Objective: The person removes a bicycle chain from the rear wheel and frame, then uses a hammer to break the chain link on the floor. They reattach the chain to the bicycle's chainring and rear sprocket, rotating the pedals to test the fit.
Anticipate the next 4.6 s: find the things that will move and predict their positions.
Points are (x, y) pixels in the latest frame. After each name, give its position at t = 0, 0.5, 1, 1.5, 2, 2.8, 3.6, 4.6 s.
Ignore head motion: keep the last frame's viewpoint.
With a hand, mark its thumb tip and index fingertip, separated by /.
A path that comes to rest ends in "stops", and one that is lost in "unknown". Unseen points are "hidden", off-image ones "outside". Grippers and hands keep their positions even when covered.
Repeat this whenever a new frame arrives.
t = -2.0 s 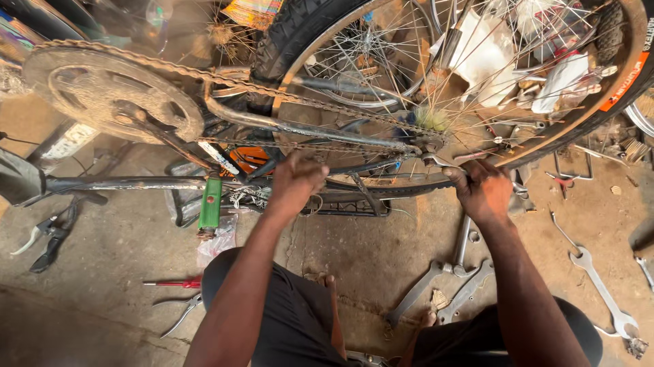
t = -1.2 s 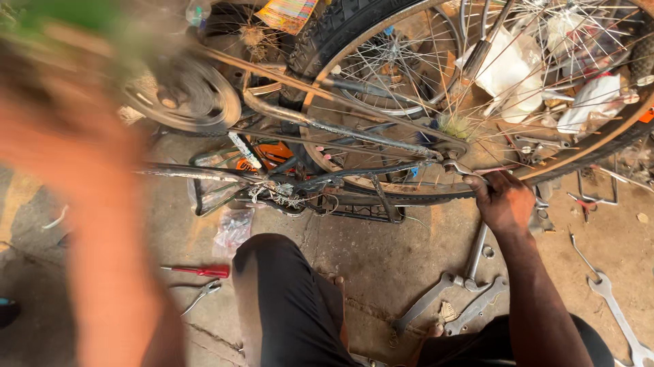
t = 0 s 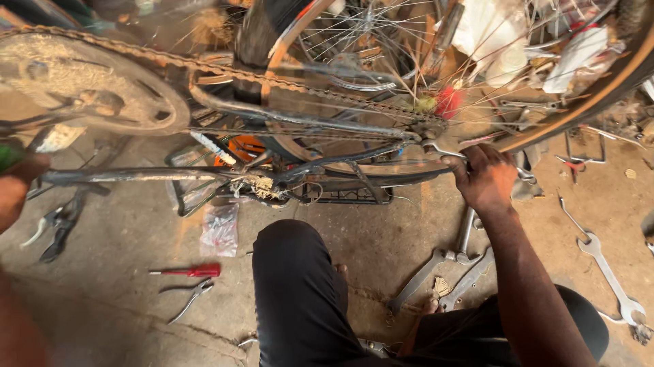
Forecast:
green pedal with crank and chainring: (8, 158) (127, 177) (243, 160) (255, 168) (163, 192) hidden hidden hidden
rusty bicycle chain: (245, 75) (250, 68) (257, 77) (256, 80) (262, 84) (279, 88) stops
bicycle wheel with black tyre and rusty rim: (434, 92) (428, 92) (419, 97) (399, 103) (397, 96) (421, 104) stops
left hand: (33, 150)/(44, 138) (131, 172)/(138, 162) (267, 165)/(245, 157) (277, 176)/(224, 150) (216, 205)/(195, 190) (314, 180)/(289, 174) (283, 184)/(282, 167) (327, 171)/(327, 177)
right hand: (445, 160)/(463, 150) (441, 154)/(462, 153) (444, 155)/(465, 149) (451, 157)/(473, 155) (453, 161)/(474, 157) (447, 164)/(466, 160) (436, 158)/(457, 154) (448, 165)/(469, 164)

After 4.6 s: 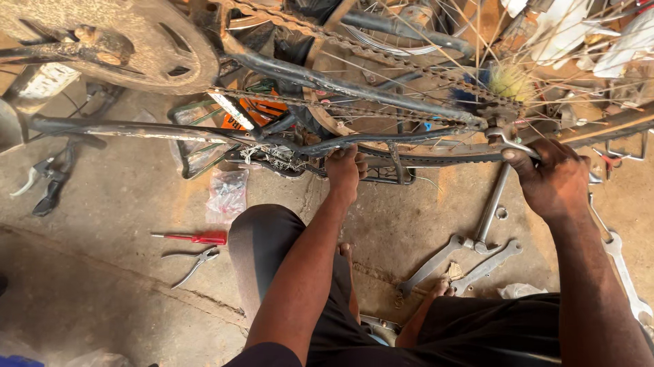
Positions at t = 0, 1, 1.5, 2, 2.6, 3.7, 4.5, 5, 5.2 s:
rusty bicycle chain: (332, 39) (332, 39) (264, 25) (283, 17) (320, 31) outside outside outside outside
bicycle wheel with black tyre and rusty rim: (496, 82) (496, 82) (489, 65) (494, 66) (520, 66) (510, 59) (525, 49) (507, 46) (504, 51)
left hand: (354, 142)/(353, 149) (390, 177)/(384, 166) (65, 139)/(48, 128) (251, 162)/(239, 129) (298, 144)/(256, 116) (230, 66)/(197, 34) outside outside outside
right hand: (504, 154)/(524, 154) (491, 152)/(515, 151) (491, 148)/(511, 135) (487, 140)/(505, 136) (491, 143)/(512, 135) (349, 26)/(367, 25) outside outside unknown

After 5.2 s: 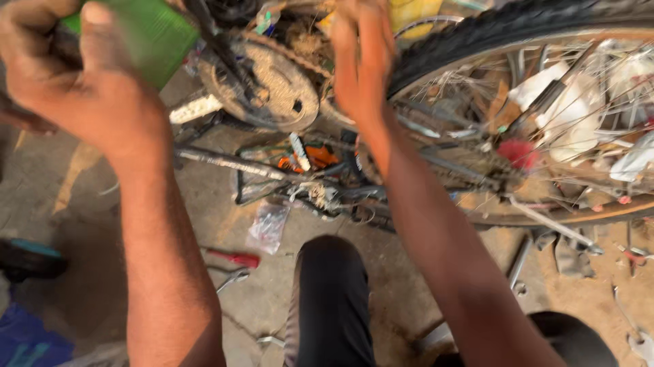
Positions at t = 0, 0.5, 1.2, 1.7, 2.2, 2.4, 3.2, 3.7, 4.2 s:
green pedal with crank and chainring: (148, 37) (119, 103) (359, 175) stops
rusty bicycle chain: (337, 72) (366, 81) (342, 107) (328, 25) (334, 121) (336, 156) (293, 151) (272, 143) (299, 38)
left hand: (96, 9)/(86, 26) (88, 97)/(91, 102) (240, 136)/(240, 138) (306, 43)/(298, 33) (240, 123)/(247, 122) (350, 170)/(338, 167) (312, 153)/(309, 155) (244, 124)/(254, 111) (229, 36)/(228, 27)

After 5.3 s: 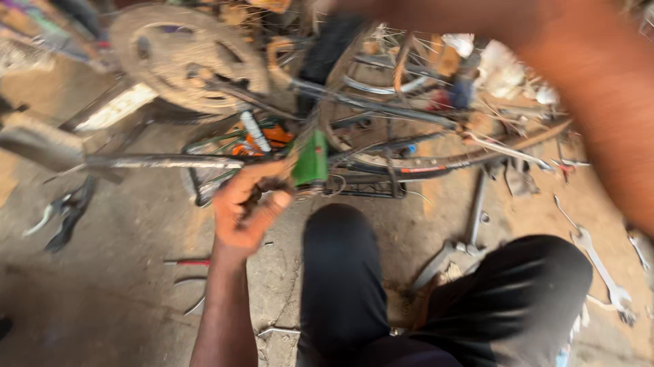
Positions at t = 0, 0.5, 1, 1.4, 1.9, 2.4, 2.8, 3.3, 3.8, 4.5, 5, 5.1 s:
rusty bicycle chain: (322, 102) (395, 81) (522, 125) (521, 217) (401, 222) (425, 215) stops
left hand: (288, 196)/(281, 173) (296, 139)/(292, 140) (404, 179)/(401, 159) (401, 219)/(400, 204) (323, 213)/(319, 208) (365, 243)/(367, 237) (380, 337)/(385, 330) outside (384, 365)/(384, 361) (534, 282)/(536, 276) (501, 276)/(498, 261) (487, 276)/(483, 257)

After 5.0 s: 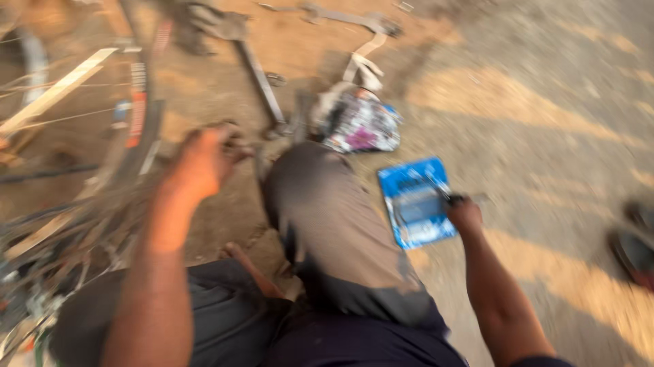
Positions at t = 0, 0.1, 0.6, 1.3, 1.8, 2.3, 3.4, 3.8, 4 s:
black-handled scissors: (460, 200) (454, 199) (331, 98) (289, 117) (250, 135) (262, 192) (245, 213) (183, 224) (183, 224)
left hand: (250, 148)/(239, 137) (248, 158)/(234, 146) (238, 159)/(225, 147) (218, 157)/(222, 148) (236, 170)/(239, 166) (172, 147)/(160, 132) (164, 151)/(166, 132) (184, 155)/(183, 146) (184, 155)/(180, 154)
right hand: (438, 194)/(450, 190) (436, 193)/(454, 193) (331, 91)/(334, 92) (262, 128)/(254, 104) (256, 162)/(238, 143) (254, 206)/(252, 195) (219, 201)/(220, 198) (291, 135)/(289, 129) (293, 133)/(295, 123)

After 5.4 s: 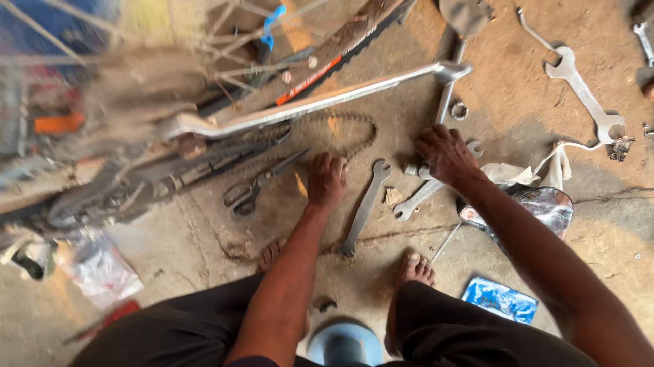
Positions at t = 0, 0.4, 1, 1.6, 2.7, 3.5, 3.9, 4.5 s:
rusty bicycle chain: (301, 153) (298, 157) (298, 155) (298, 156) (296, 154) (297, 151) (291, 147) (280, 148)
steel claw hammer: (442, 112) (463, 145) (447, 227) (423, 207) (418, 178) (436, 163) (439, 172) (439, 172)
left hand: (349, 166)/(344, 161) (347, 160)/(343, 156) (349, 163)/(348, 156) (348, 161)/(345, 158) (347, 160)/(344, 151) (334, 141)/(328, 138) (320, 160)/(313, 159) (338, 232)/(338, 226)
right hand: (427, 156)/(409, 144) (430, 174)/(419, 169) (420, 180)/(416, 182) (400, 191)/(407, 168) (394, 166)/(395, 146) (420, 192)/(426, 178) (399, 235)/(399, 225) (366, 226)/(366, 213)

